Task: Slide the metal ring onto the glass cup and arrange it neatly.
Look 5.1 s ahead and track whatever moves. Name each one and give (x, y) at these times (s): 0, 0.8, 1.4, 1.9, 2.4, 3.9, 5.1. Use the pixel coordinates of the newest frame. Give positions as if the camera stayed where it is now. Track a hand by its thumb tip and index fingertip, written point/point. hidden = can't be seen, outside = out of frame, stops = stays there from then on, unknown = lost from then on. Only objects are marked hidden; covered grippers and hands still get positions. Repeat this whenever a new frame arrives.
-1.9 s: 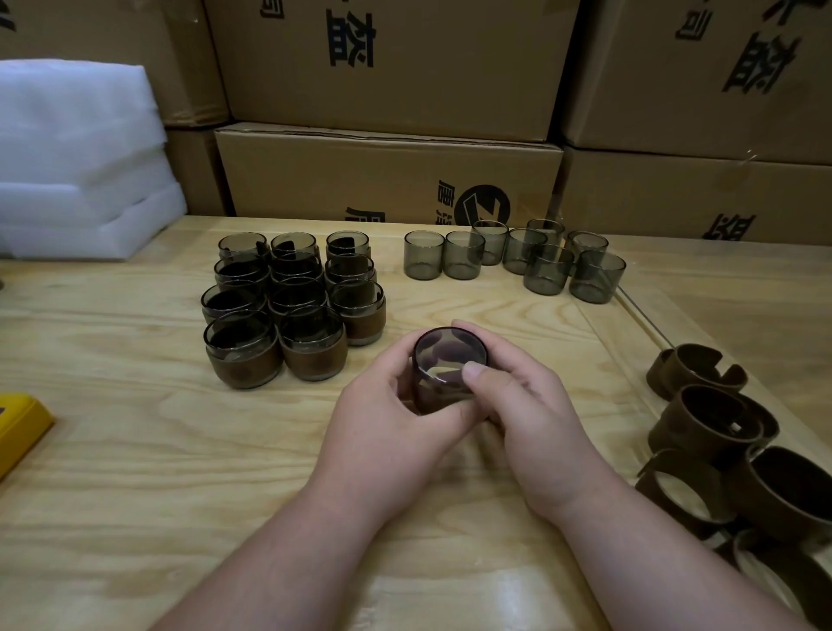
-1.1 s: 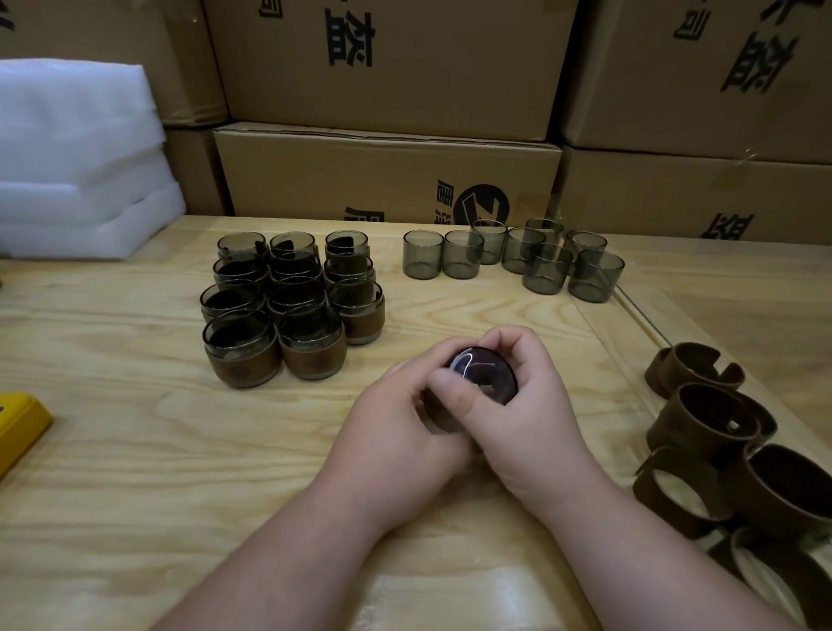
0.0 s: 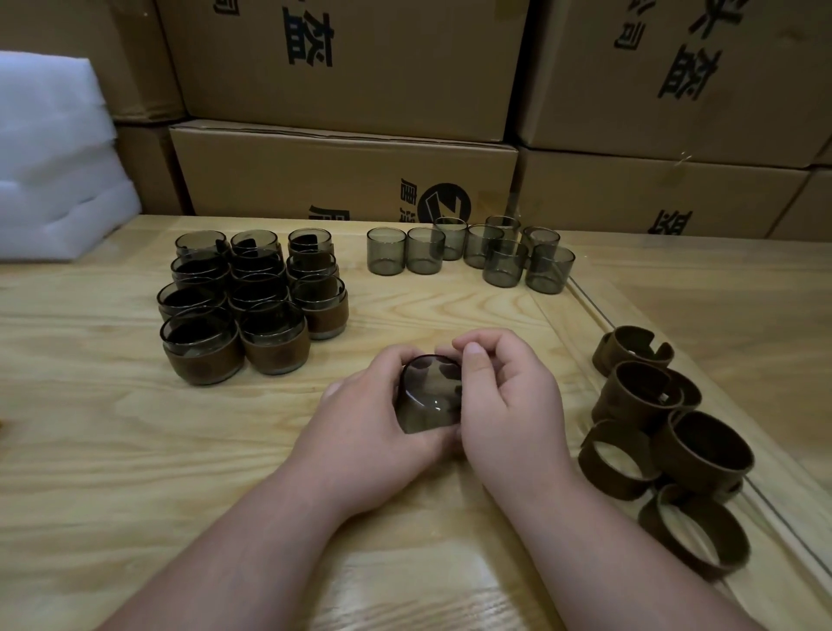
smoky glass cup: (430, 392) (418, 383) (396, 373) (393, 371) (394, 370) (419, 391) (419, 391)
brown split metal ring: (618, 458) (618, 458) (618, 458) (618, 458) (495, 400) (439, 351) (419, 350)
brown split metal ring: (637, 396) (637, 396) (559, 386) (570, 388) stops
left hand: (469, 437)/(439, 356) (439, 416)/(420, 328) (427, 393)/(397, 318) (415, 393)/(391, 317) (417, 392)/(393, 317) (408, 377)/(418, 324) (424, 365)/(405, 316)
right hand: (473, 348)/(450, 344) (430, 400)/(476, 372) (442, 403)/(425, 358) (448, 385)/(464, 334) (461, 405)/(470, 354) (429, 375)/(434, 329) (419, 383)/(429, 330)

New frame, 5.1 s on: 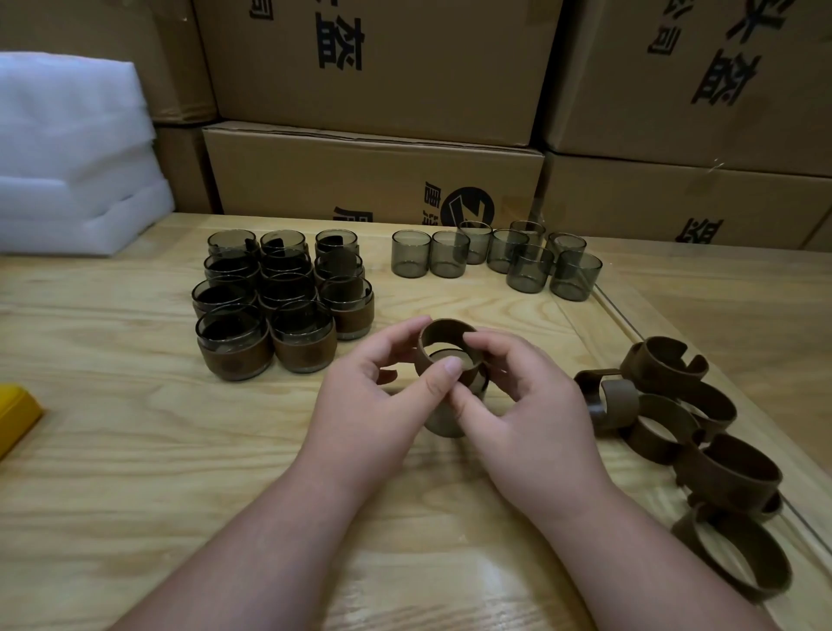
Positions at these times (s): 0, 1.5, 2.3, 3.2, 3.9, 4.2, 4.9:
smoky glass cup: (450, 397) (450, 397) (448, 389) (456, 395) (453, 391) (454, 392) (458, 373)
brown split metal ring: (451, 354) (449, 363) (450, 369) (457, 375) (453, 385) (454, 387) (458, 373)
left hand: (455, 369)/(434, 319) (424, 375)/(437, 326) (407, 352)/(427, 343) (418, 363)/(426, 383) (417, 373)/(429, 390) (419, 369)/(433, 391) (420, 365)/(453, 356)
right hand: (447, 386)/(459, 334) (462, 380)/(467, 326) (488, 362)/(476, 354) (493, 365)/(467, 350) (489, 373)/(460, 354) (479, 365)/(456, 357) (490, 349)/(467, 346)

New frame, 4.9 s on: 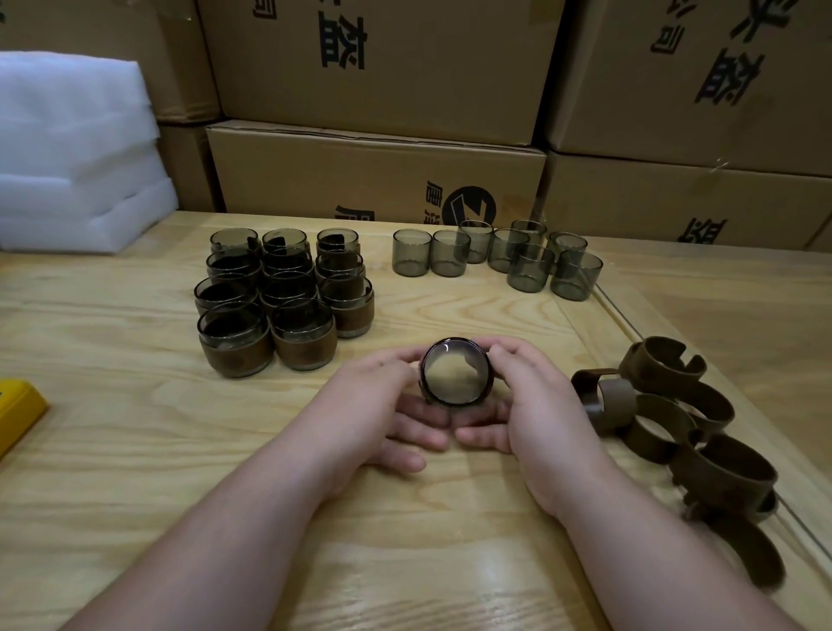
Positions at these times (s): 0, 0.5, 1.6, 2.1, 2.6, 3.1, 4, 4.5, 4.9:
smoky glass cup: (456, 372) (461, 376) (428, 362) (360, 338) stops
brown split metal ring: (456, 372) (461, 373) (428, 371) (359, 351) stops
smoky glass cup: (412, 252) (412, 252) (412, 252) (412, 252) (412, 252) (412, 252) (426, 291) (455, 361) (428, 348)
left hand: (418, 363)/(451, 355) (447, 359)/(454, 353) (432, 376)/(438, 334) (430, 383)/(456, 368) (428, 384)/(451, 358) (465, 404)/(480, 399) (457, 385)/(465, 380) (447, 408)/(450, 321) (462, 389)/(435, 320)
right hand: (488, 348)/(465, 345) (479, 347)/(439, 343) (433, 381)/(445, 349) (446, 383)/(437, 332) (467, 372)/(467, 335) (451, 311)/(458, 285) (431, 304)/(433, 279) (454, 382)/(474, 369) (438, 371)/(450, 341)

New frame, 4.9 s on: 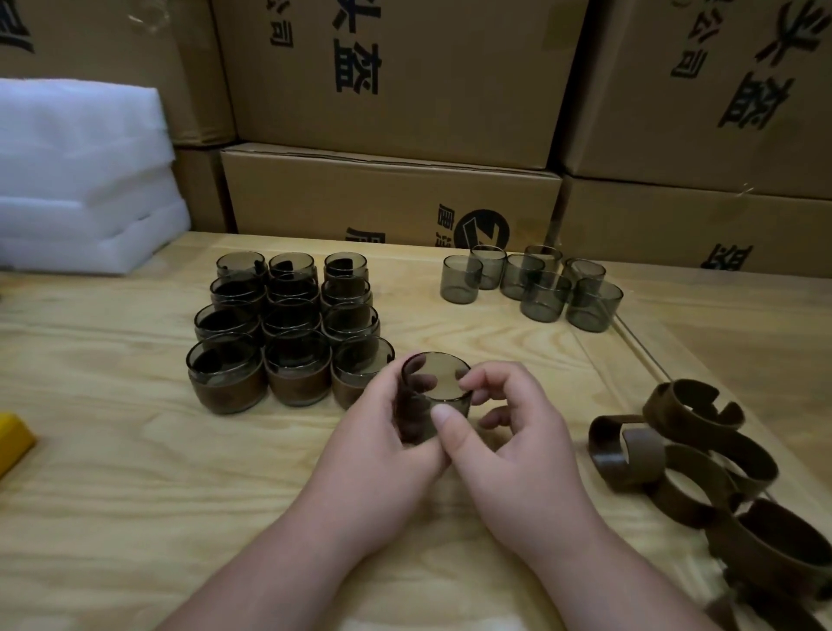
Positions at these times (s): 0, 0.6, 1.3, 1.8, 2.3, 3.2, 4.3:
smoky glass cup: (434, 394) (448, 410) (460, 425) (459, 424) (446, 406) (462, 425) (451, 411)
left hand: (471, 437)/(444, 358) (461, 457)/(456, 377) (477, 478)/(478, 384) (472, 475)/(485, 378) (475, 449)/(462, 363) (460, 474)/(492, 382) (470, 455)/(466, 359)
right hand: (445, 419)/(459, 386) (441, 426)/(442, 353) (482, 382)/(470, 393) (440, 414)/(465, 381) (448, 415)/(446, 355) (430, 422)/(464, 381) (439, 421)/(446, 367)

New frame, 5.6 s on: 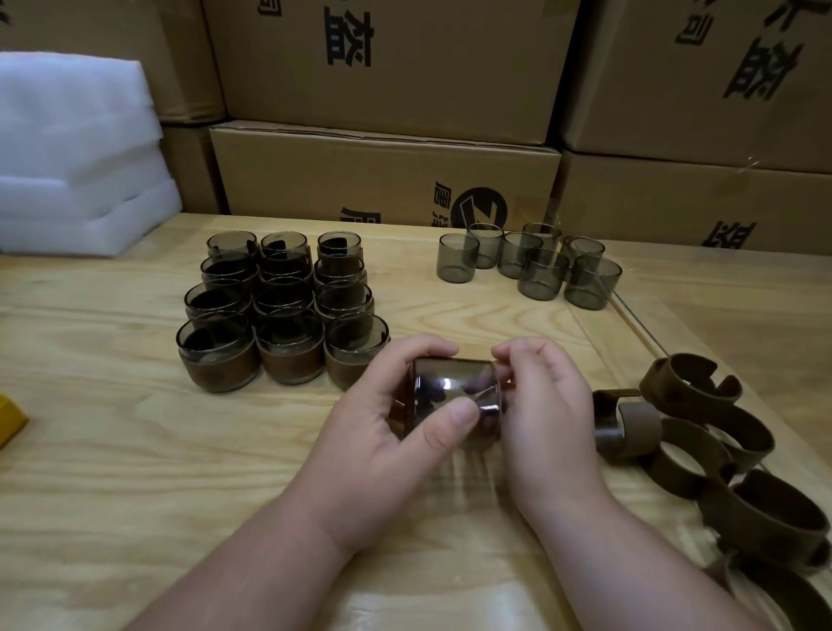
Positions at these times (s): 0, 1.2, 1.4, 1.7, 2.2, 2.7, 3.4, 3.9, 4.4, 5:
smoky glass cup: (454, 401) (428, 405) (438, 403) (433, 410) (434, 401) (436, 405) (426, 394) (431, 397) (444, 397) (449, 398)
brown split metal ring: (624, 424) (624, 424) (624, 424) (619, 419) (616, 403) (612, 398) (563, 368) (526, 358) (503, 353) (509, 341)
left hand: (466, 411)/(460, 356) (453, 416)/(462, 356) (455, 424)/(453, 347) (470, 437)/(456, 348) (467, 422)/(496, 372) (469, 431)/(454, 340) (457, 410)/(467, 399) (459, 415)/(444, 400) (466, 420)/(450, 366) (457, 418)/(437, 324)
right hand: (512, 347)/(491, 355) (459, 360)/(473, 342) (458, 368)/(481, 345) (474, 358)/(493, 345) (487, 350)/(496, 344) (482, 351)/(495, 341) (475, 344)/(461, 377) (500, 374)/(493, 350) (492, 376)/(494, 326) (521, 351)/(523, 298)

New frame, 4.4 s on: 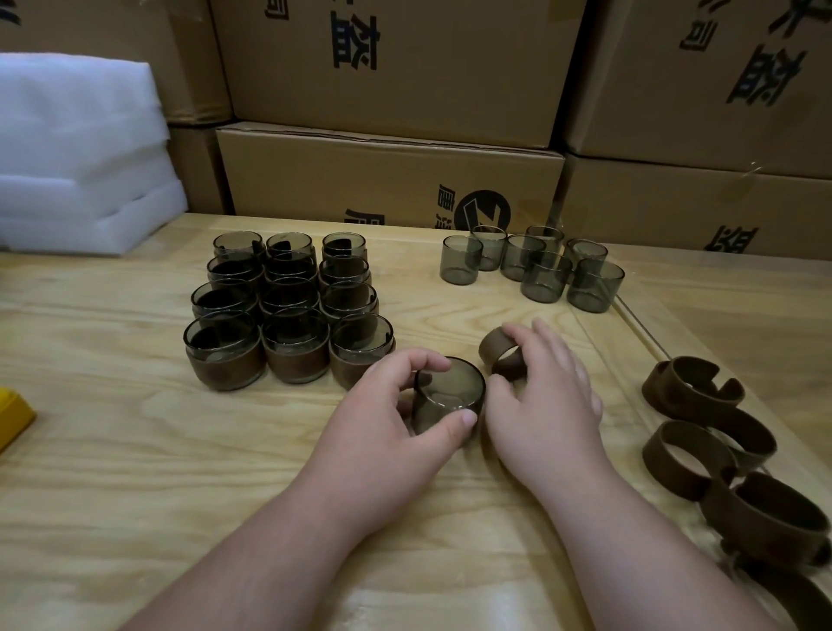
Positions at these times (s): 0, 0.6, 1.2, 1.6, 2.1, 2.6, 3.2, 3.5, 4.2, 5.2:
smoky glass cup: (449, 397) (454, 398) (458, 401) (460, 397) (475, 414) stops
brown split metal ring: (507, 354) (513, 342) (480, 360) (491, 373) (458, 349) (445, 350) (465, 364) (476, 373) (478, 376) (483, 385)
left hand: (470, 420)/(454, 367) (461, 418)/(442, 325) (463, 419)/(450, 330) (485, 435)/(462, 335) (455, 395)/(457, 340) (445, 372)/(450, 339) (469, 402)/(441, 339) (474, 407)/(465, 338) (468, 407)/(482, 354) (472, 397)/(451, 332)
right hand: (495, 377)/(498, 327) (526, 352)/(528, 300) (495, 338)/(492, 323) (504, 343)/(489, 346) (484, 371)/(458, 310) (453, 380)/(465, 321) (470, 410)/(487, 341) (481, 413)/(486, 340) (489, 405)/(489, 342) (480, 388)/(503, 340)

